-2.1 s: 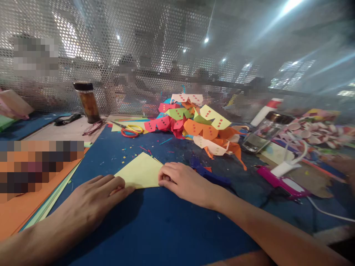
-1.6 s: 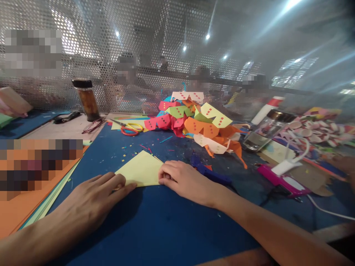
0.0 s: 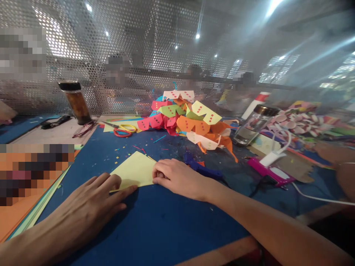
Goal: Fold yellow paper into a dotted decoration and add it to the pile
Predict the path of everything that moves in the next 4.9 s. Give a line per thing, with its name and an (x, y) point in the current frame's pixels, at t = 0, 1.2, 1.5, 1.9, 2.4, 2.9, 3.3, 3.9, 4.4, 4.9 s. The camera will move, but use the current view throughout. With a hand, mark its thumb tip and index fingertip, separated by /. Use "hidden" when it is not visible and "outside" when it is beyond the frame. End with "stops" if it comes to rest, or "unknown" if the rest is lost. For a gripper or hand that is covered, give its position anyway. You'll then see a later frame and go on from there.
left hand: (124, 200)/(139, 189) (126, 202)/(139, 189) (125, 202)/(139, 189) (125, 203)/(139, 189) (127, 204)/(139, 189) (129, 204)/(138, 189) (138, 207)/(147, 190) (137, 199)/(149, 187) stops
right hand: (154, 179)/(155, 180) (161, 179)/(160, 182) (162, 179)/(161, 182) (165, 178)/(163, 182) (165, 179)/(163, 181) (164, 179)/(163, 180) (163, 179)/(163, 180) (165, 179)/(163, 180) (169, 178)/(169, 181) (171, 177)/(170, 179)

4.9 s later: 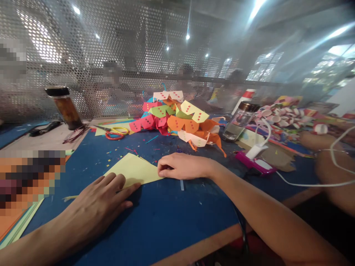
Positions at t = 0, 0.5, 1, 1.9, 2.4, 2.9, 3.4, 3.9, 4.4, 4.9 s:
right hand: (162, 175)/(161, 177) (165, 176)/(164, 178) (167, 176)/(164, 178) (168, 174)/(166, 177) (169, 176)/(167, 178) (171, 176)/(169, 178) (174, 175)/(171, 177) (177, 174)/(169, 177) (175, 169)/(169, 177) (142, 179)/(142, 182)

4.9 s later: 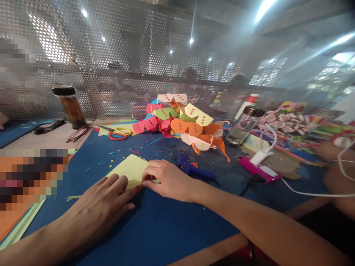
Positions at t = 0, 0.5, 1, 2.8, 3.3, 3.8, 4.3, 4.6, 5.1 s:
yellow triangular paper: (132, 171) (131, 171) (130, 173) (127, 176) (126, 176) (126, 176) (128, 174) (130, 174) (132, 174)
left hand: (131, 202)/(144, 187) (131, 203)/(140, 189) (123, 209)/(127, 198) unknown
right hand: (145, 182)/(145, 184) (148, 182)/(145, 183) (147, 181)/(146, 183) (149, 180)/(146, 183) (148, 180)/(146, 183) (149, 180)/(146, 183) (151, 181)/(146, 183) (157, 179)/(150, 183) (175, 176)/(155, 182)

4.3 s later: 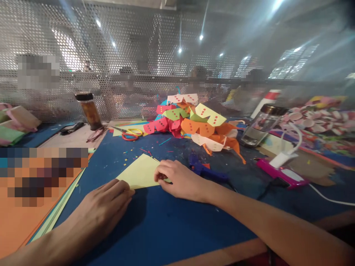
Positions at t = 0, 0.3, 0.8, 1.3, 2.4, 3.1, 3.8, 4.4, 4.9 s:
left hand: (130, 198)/(136, 201) (128, 196)/(134, 196) (127, 196)/(134, 193) (129, 193)/(134, 188) (128, 184)/(128, 189) (125, 181)/(125, 182) (121, 182)/(117, 185) stops
right hand: (162, 180)/(158, 182) (169, 179)/(162, 182) (186, 176)/(167, 181) (165, 188)/(165, 184) (167, 180)/(166, 186) (162, 180)/(165, 181) stops

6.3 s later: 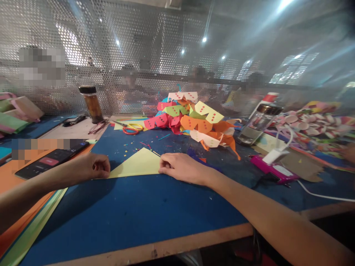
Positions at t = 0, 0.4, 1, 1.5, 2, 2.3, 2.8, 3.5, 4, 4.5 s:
left hand: (110, 173)/(105, 175) (109, 174)/(102, 176) (105, 177)/(100, 179) (101, 176)/(100, 176) (111, 174)/(113, 178) (122, 175)/(127, 179) (124, 179)/(132, 179) (142, 184)/(143, 179) (142, 185)/(148, 177) (143, 185)/(154, 175)
right hand: (160, 171)/(164, 170) (160, 171)/(163, 171) (160, 171)/(163, 171) (160, 171)/(163, 171) (160, 171)/(163, 171) (160, 171)/(163, 171) (160, 172)/(162, 170) (161, 171)/(162, 171) (165, 170)/(166, 171) (169, 170)/(171, 170)

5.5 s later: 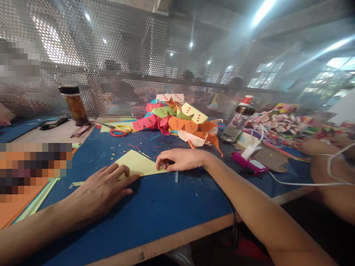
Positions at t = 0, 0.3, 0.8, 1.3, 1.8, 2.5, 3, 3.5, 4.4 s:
left hand: (131, 188)/(142, 177) (131, 188)/(142, 177) (130, 188)/(141, 178) (127, 186)/(132, 182) (121, 177)/(129, 178) (120, 174)/(123, 178) (120, 173)/(119, 178) (118, 172)/(115, 177) (109, 173)/(106, 175)
right hand: (170, 169)/(159, 172) (171, 165)/(158, 171) (147, 172)/(142, 177) (155, 172)/(146, 178) (150, 172)/(149, 175) (149, 169)/(150, 173) stops

